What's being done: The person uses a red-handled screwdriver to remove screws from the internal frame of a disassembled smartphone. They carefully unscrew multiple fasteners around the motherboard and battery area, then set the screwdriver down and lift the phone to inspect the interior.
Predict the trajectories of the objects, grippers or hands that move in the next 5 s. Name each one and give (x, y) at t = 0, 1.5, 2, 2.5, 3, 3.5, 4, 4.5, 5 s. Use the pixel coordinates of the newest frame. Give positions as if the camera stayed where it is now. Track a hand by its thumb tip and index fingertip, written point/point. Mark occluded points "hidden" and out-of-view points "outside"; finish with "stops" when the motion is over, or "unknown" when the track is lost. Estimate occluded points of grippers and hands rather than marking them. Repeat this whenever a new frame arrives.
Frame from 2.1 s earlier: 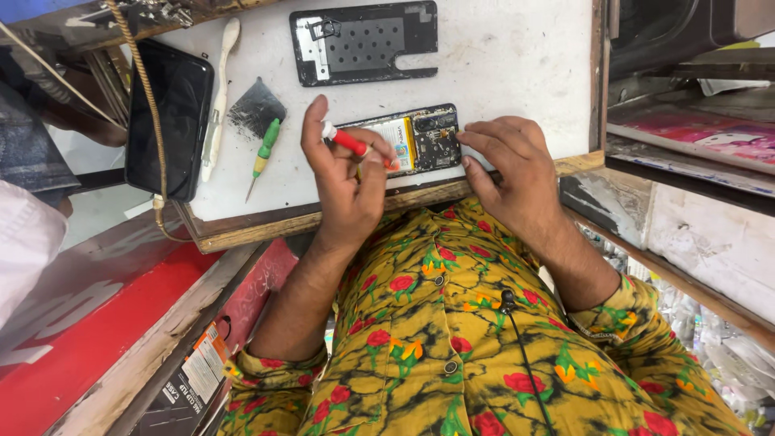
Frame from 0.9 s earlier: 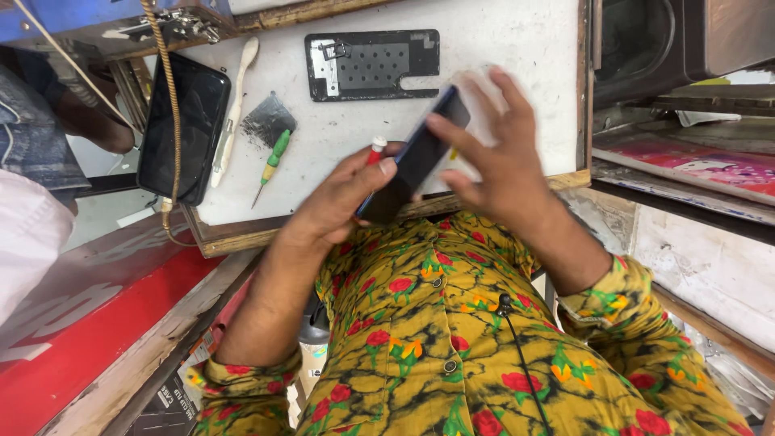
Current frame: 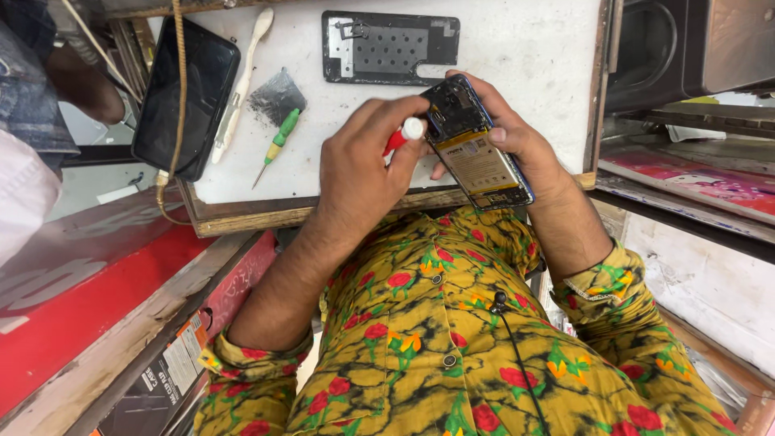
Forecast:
red-handled screwdriver: (396, 140) (417, 43) (324, 121) (389, 172) (366, 128) (380, 55) (369, 63) (420, 64) (452, 141)
opened smartphone with exposed battery: (475, 143) (458, 153) (461, 143) (441, 143) (393, 148) (417, 129) stops
left hand: (421, 134)/(422, 99) (437, 41)/(428, 41) (344, 116)/(337, 100) (415, 179)/(407, 156) (379, 142)/(369, 107) (401, 59)/(364, 16) (385, 61)/(348, 24) (396, 77)/(403, 54) (475, 148)/(471, 132)
right hand: (497, 134)/(449, 75) (457, 150)/(415, 108) (473, 126)/(441, 88) (490, 111)/(471, 88) (471, 144)/(473, 133) (476, 142)/(474, 132) (477, 139)/(476, 129) (480, 137)/(477, 129) (477, 145)/(487, 135)

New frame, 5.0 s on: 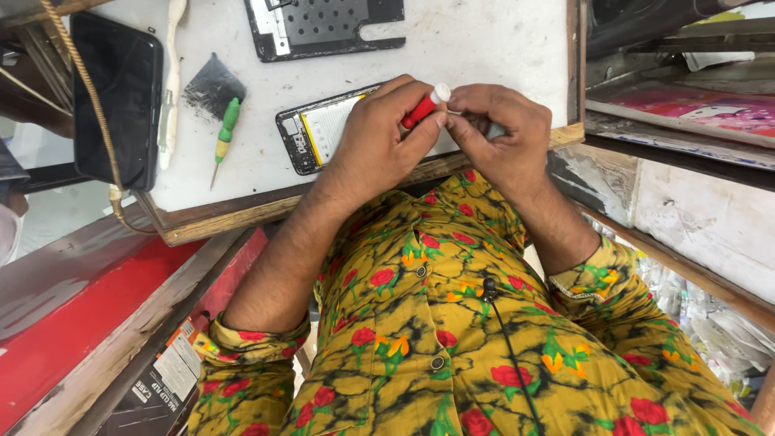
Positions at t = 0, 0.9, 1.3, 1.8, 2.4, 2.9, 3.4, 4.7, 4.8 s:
red-handled screwdriver: (415, 116) (440, 116) (428, 117) (444, 117) (418, 100) (399, 103) (402, 100) (391, 96) (392, 96)
left hand: (441, 121)/(436, 102) (444, 126)/(435, 109) (436, 121)/(432, 106) (441, 128)/(431, 107) (416, 111)/(412, 95) (417, 106)/(379, 69) (425, 104)/(383, 53) (410, 100)/(365, 54) (409, 99)/(361, 54)

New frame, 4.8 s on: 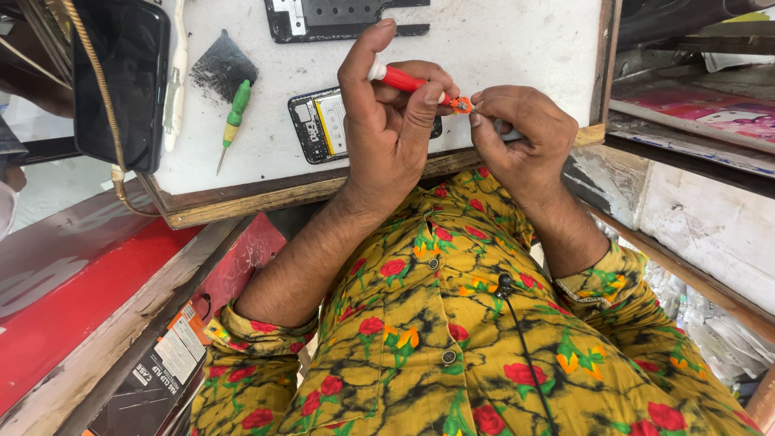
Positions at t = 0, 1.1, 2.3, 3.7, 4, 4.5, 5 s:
red-handled screwdriver: (415, 86) (379, 90) (355, 122) (382, 148) (397, 149) (397, 154) (416, 156)
left hand: (433, 90)/(387, 38) (399, 93)/(346, 50) (370, 119)/(324, 85) (410, 150)/(373, 129) (416, 154)/(388, 138) (442, 151)/(426, 136) (439, 158)/(450, 144)
right hand: (478, 112)/(483, 108) (478, 105)/(480, 94) (476, 111)/(460, 106) stops

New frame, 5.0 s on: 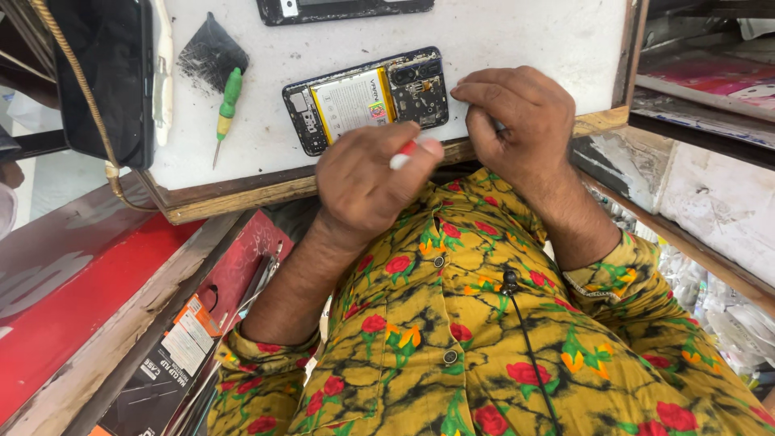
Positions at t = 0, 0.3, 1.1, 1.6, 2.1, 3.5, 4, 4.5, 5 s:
red-handled screwdriver: (407, 150) (422, 151) (417, 138) (418, 130) (428, 146) (321, 41) outside (380, 47) (408, 78)
left hand: (432, 150)/(441, 137) (433, 168)/(463, 159) (420, 154)/(457, 141) (414, 148)/(452, 133) (440, 159)/(478, 148) (347, 42)/(310, 4) outside (401, 62)/outside (426, 94)/(380, 24)
right hand: (480, 97)/(461, 91) (478, 100)/(460, 91) (476, 101)/(459, 91) (479, 96)/(462, 88) (478, 101)/(463, 90) (483, 99)/(463, 91) (482, 95)/(464, 90) (458, 96)/(463, 72) (456, 105)/(466, 92)

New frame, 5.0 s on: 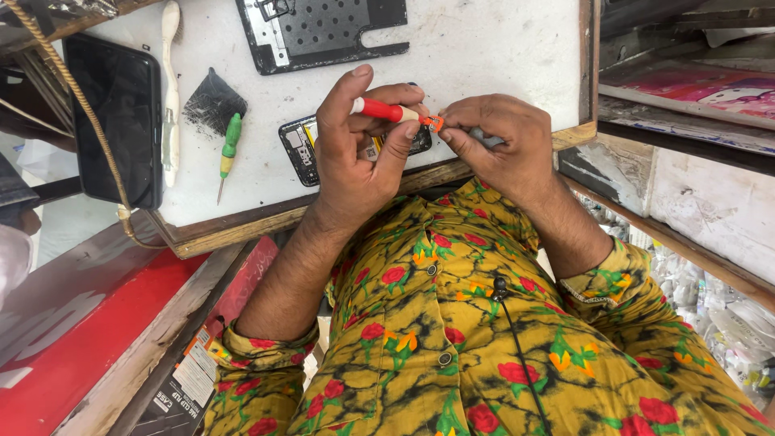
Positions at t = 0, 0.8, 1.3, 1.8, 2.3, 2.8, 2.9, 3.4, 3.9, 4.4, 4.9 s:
red-handled screwdriver: (394, 114) (399, 127) (369, 102) (373, 98) (375, 100) (390, 92) (390, 92) (392, 92) (384, 86) hidden hidden
left hand: (412, 126)/(365, 71) (425, 127)/(381, 100) (394, 99)/(360, 77) (398, 98)/(366, 74) (399, 100)/(366, 77) (397, 98)/(377, 77) (398, 99)/(382, 78) (402, 102)/(415, 80) (393, 101)/(412, 72) (398, 107)/(425, 84) (404, 115)/(433, 84)
right hand: (441, 133)/(449, 121) (441, 137)/(451, 99) (469, 111)/(461, 97) (473, 109)/(461, 99) (474, 107)/(461, 98) (475, 108)/(462, 98) (475, 108)/(462, 98) (474, 108)/(461, 99) (505, 101)/(493, 90) (710, 152)/(704, 139) (734, 171)/(731, 159)

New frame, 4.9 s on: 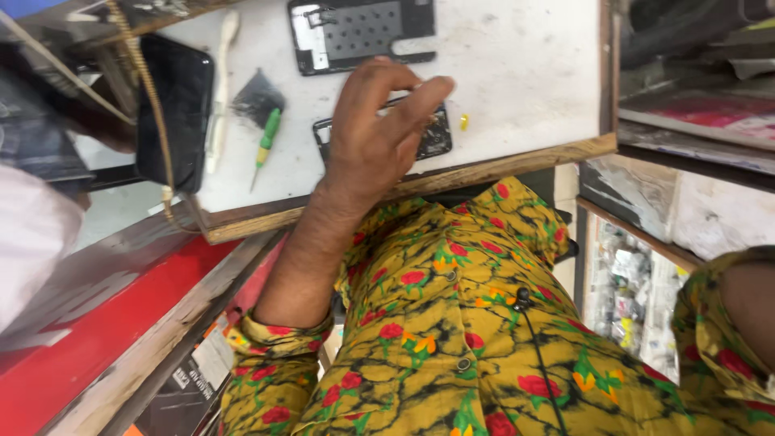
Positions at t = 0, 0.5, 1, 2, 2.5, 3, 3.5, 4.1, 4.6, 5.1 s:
red-handled screwdriver: hidden hidden hidden outside outside (369, 67) (370, 67) (417, 84) (432, 85) (427, 83)
left hand: (424, 107)/(454, 75) (427, 112)/(456, 82) (429, 102)/(455, 71) outside (312, 3)/outside (398, 71)/(336, 22) (397, 69)/(337, 22) (432, 94)/(420, 72) (437, 107)/(468, 82) (433, 105)/(467, 77)
right hand: (752, 183)/(749, 170) (749, 184)/(746, 172) (736, 190)/(734, 177) (696, 161)/(696, 148) (549, 109)/(540, 99) (463, 103)/(453, 86) (461, 104)/(451, 89) (455, 106)/(447, 86) (459, 105)/(454, 88) (459, 106)/(455, 84)

